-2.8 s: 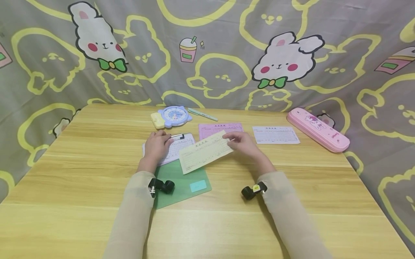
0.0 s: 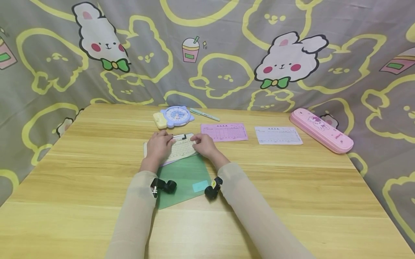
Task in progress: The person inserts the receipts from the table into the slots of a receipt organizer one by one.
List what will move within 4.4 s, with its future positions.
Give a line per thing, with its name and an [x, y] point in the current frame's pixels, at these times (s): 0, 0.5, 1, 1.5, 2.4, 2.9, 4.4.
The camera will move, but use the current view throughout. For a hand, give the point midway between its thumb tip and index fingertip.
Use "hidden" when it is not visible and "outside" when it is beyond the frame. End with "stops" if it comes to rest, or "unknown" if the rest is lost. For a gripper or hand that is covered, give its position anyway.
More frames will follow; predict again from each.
right hand: [192, 143] [192, 143] [194, 144] [210, 139] [237, 124] [239, 128] [246, 131]

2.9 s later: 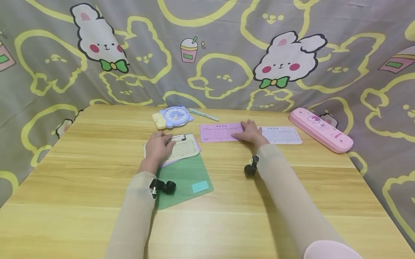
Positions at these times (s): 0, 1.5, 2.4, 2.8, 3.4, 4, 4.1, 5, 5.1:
pink receipt: [223, 132] [226, 135] [225, 133] [209, 146] [189, 157] [180, 155] [179, 155] stops
right hand: [238, 128] [245, 131] [247, 130] [231, 138] [210, 147] [196, 149] stops

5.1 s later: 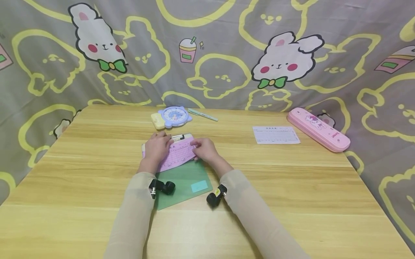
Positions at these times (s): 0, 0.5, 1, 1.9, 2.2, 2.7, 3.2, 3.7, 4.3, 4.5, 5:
right hand: [192, 148] [191, 145] [190, 144] [193, 144] [202, 141] [233, 133] [273, 126] [287, 132] [287, 134] [285, 135] [284, 137]

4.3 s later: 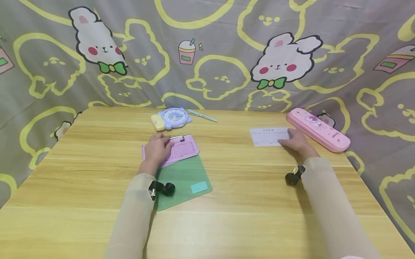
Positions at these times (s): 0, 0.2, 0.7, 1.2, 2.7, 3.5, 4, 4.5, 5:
white receipt: [272, 137] [271, 138] [270, 138] [271, 139] [271, 139] [260, 136] [238, 132] [213, 140] [199, 151]
right hand: [286, 135] [285, 136] [284, 137] [285, 135] [285, 137] [284, 137] [261, 133] [236, 138] [220, 147]

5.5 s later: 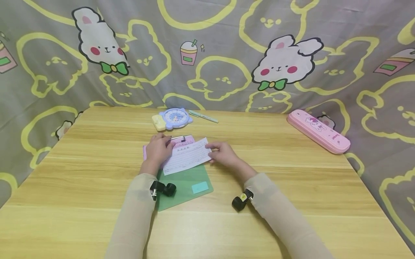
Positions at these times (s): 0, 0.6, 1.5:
white receipt: [186, 156] [179, 156] [177, 153]
right hand: [207, 151] [196, 152] [193, 150]

